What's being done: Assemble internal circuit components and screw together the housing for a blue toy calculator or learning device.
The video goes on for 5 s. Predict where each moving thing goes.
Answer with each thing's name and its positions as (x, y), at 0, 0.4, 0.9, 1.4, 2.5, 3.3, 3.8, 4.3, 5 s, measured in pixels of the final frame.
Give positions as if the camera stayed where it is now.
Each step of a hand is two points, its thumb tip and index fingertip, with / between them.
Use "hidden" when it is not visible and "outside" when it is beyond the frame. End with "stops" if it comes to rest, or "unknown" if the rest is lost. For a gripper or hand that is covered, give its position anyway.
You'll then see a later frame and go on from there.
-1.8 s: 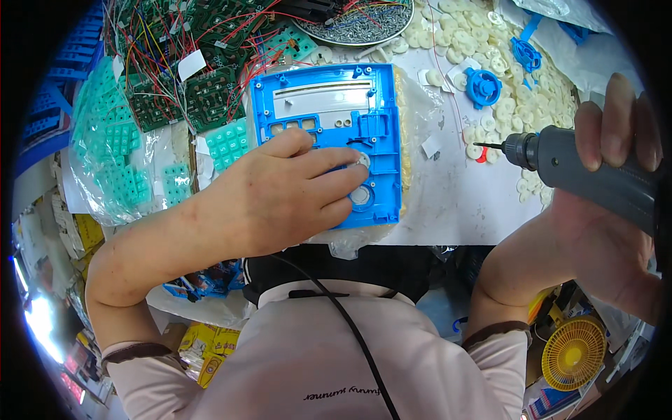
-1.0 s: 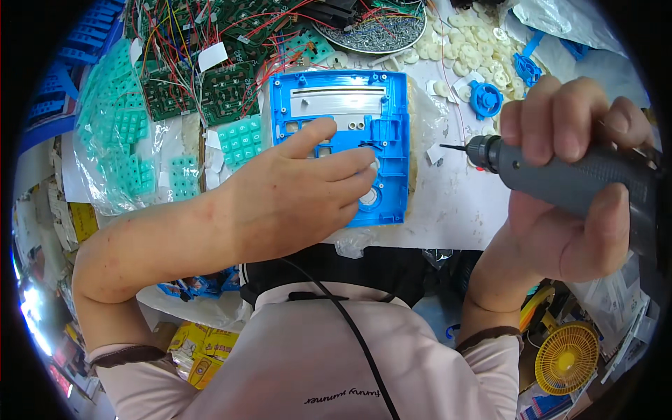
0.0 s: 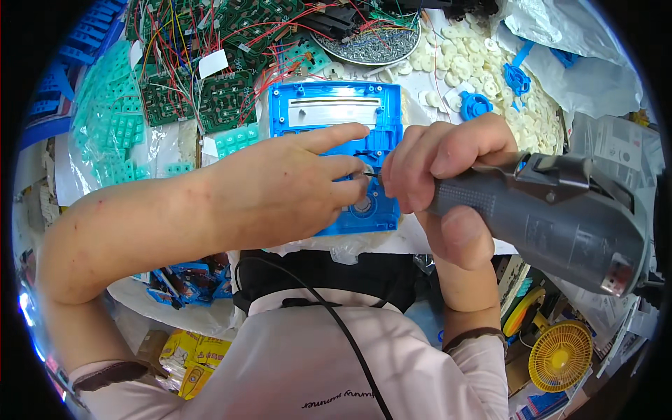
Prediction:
gray electric screwdriver: (525, 215) (518, 224) (509, 228) (533, 335) (629, 144) stops
teal rubber keypad: hidden hidden (248, 234) (248, 234) (248, 234) (257, 232) (235, 244) (288, 222) (293, 161)
left hand: (312, 213)/(317, 209) (314, 214)/(327, 205) (316, 202)/(320, 200) (350, 243)/(350, 234) (133, 133)/(125, 130) (251, 243)/(253, 221) (244, 256)/(237, 240) (300, 236)/(293, 222) (271, 194)/(267, 180)
right hand: (451, 226)/(443, 153) (426, 232)/(432, 161) (408, 226)/(416, 162) (519, 416)/(548, 337) (589, 229)/(611, 207) (342, 266)/(327, 268) (265, 246)/(247, 227) (309, 231)/(311, 200) (322, 150)/(329, 116)

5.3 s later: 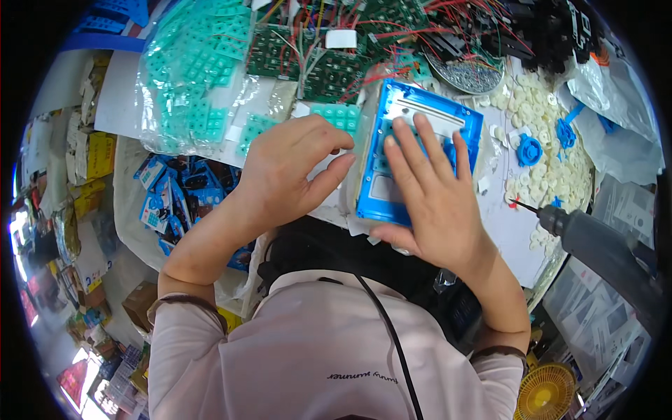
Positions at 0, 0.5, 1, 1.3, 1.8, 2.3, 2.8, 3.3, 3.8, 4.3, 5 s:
teal rubber keypad: (391, 147) (396, 150) (403, 162) stops
brown and green circuit board with wires: (333, 77) (333, 77) (335, 77) (345, 71) (405, 137) (389, 123) (335, 95) (331, 102) (296, 101) (303, 96) (348, 148)
left hand: (344, 156)/(346, 143) (332, 43)/(325, 37) (293, 73)/(282, 73) (262, 77)/(268, 73) (362, 133)/(378, 149) (349, 130)/(360, 123) (282, 105)/(324, 69) (278, 111)/(327, 83) (244, 112)/(300, 86) (258, 104)/(305, 80) (306, 156)/(337, 123)
right hand: (381, 223)/(397, 145) (376, 229)/(390, 148) (369, 86)/(375, 69) (380, 49)/(378, 47) (415, 64)/(399, 38) (462, 120)/(446, 105) (451, 119)/(423, 123) (454, 123)/(433, 126) (390, 183)/(428, 156) (379, 207)/(386, 197) (439, 187)/(424, 176)

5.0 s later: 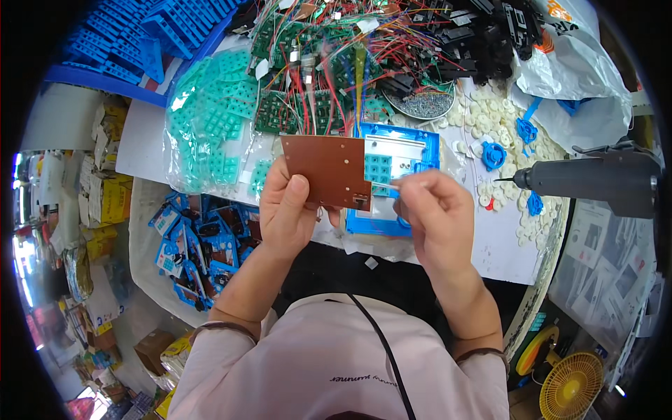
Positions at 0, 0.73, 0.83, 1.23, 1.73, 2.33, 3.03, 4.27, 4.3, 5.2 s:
gray electric screwdriver: (590, 180) (590, 180) (590, 180) (590, 180) (590, 180) (590, 180) (548, 148) (474, 136) (477, 138) (469, 190)
brown and green circuit board with wires: (326, 171) (384, 226) (384, 196) (383, 178) (373, 172) stops
left hand: (299, 181)/(320, 159) (355, 265)/(360, 225) (349, 252)/(350, 209) (345, 278)/(353, 226) (367, 247)/(373, 194) (407, 149)/(406, 139) (447, 101)/(435, 96) (368, 209)/(367, 205) (368, 207)/(368, 203) (338, 182)/(331, 193)
right hand: (397, 190)/(387, 187) (403, 228)/(402, 212) (398, 192)/(397, 176) (391, 171)/(396, 149) (384, 206)/(379, 171) (634, 228)/(640, 181) (527, 135)/(516, 100) (407, 133)/(414, 127) (419, 139)/(423, 127) (413, 196)/(419, 166)

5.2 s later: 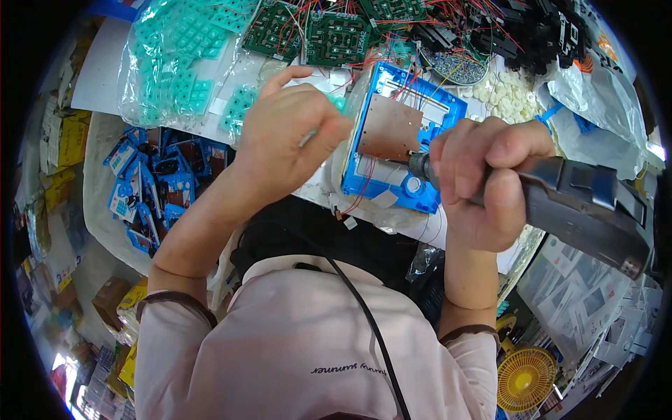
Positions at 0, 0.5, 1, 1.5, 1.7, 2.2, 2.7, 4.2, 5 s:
gray electric screwdriver: (546, 199) (523, 199) (547, 210) (532, 107) (515, 99) (583, 161) (605, 173) stops
left hand: (344, 128)/(332, 139) (355, 156)/(354, 155) (367, 165)/(371, 159) (366, 180)/(361, 166) (365, 174)/(361, 164) (369, 213)/(369, 190) (360, 178)/(377, 178) (378, 166)/(377, 158) (376, 160)/(384, 155)
right hand: (498, 190)/(497, 147) (415, 171)/(449, 150) (526, 240)/(512, 169) (433, 62)/(450, 53) (403, 63)/(418, 70) (617, 164)/(614, 112) (450, 184)/(452, 168) (404, 161)/(403, 158) (412, 158)/(410, 156)

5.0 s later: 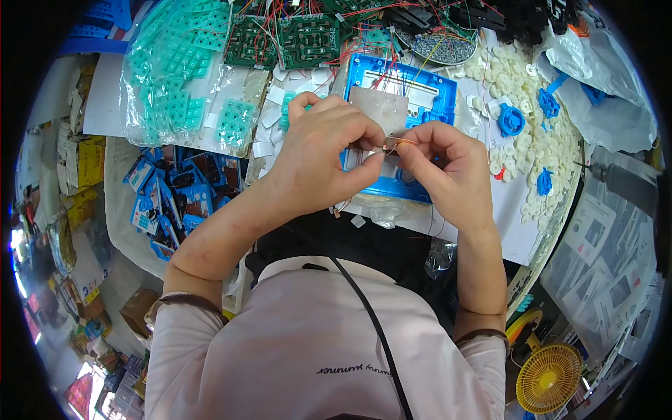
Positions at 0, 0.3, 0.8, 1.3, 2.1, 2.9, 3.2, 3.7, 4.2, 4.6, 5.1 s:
left hand: (366, 154)/(371, 148) (373, 155)/(374, 150) (372, 145)/(379, 140) (379, 143)/(384, 138) (390, 136)/(384, 146) (380, 153)/(387, 152) (378, 159)/(383, 153) (364, 160)/(376, 140) (359, 154)/(361, 138) (360, 153)/(359, 138) (356, 155)/(347, 143)
right hand: (402, 148)/(401, 147) (402, 148)/(406, 140) (396, 159)/(402, 144) (402, 149)/(408, 143) (392, 171)/(392, 163) (399, 172)/(385, 152) (409, 176)/(398, 156) (390, 200)/(378, 175) (377, 211)/(368, 182) (377, 194)/(374, 166) (361, 212)/(370, 161)

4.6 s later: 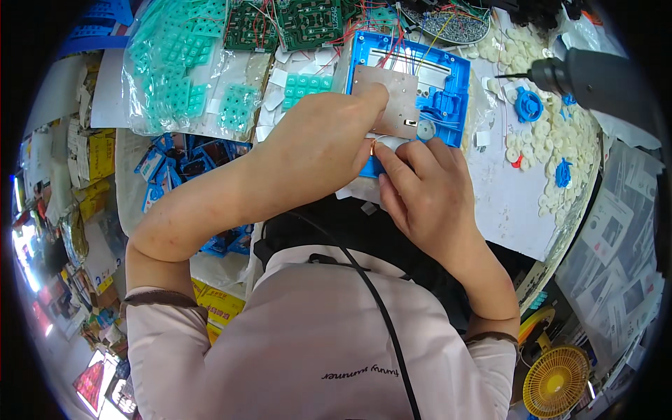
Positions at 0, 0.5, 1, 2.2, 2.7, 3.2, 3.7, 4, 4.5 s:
left hand: (368, 136)/(366, 119) (364, 137)/(352, 124) (324, 182)/(317, 174) (408, 151)/(451, 56) (392, 175)/(420, 146) (387, 189)/(396, 185) (385, 190)/(406, 184) (388, 199)/(422, 184) (397, 198)/(418, 185)
right hand: (387, 179)/(383, 149) (371, 198)/(379, 144) (383, 208)/(376, 154) (433, 159)/(434, 125) (434, 194)/(436, 184) (437, 187)/(443, 176) (433, 192)/(439, 185) (440, 189)/(441, 182) (437, 184)/(440, 177)

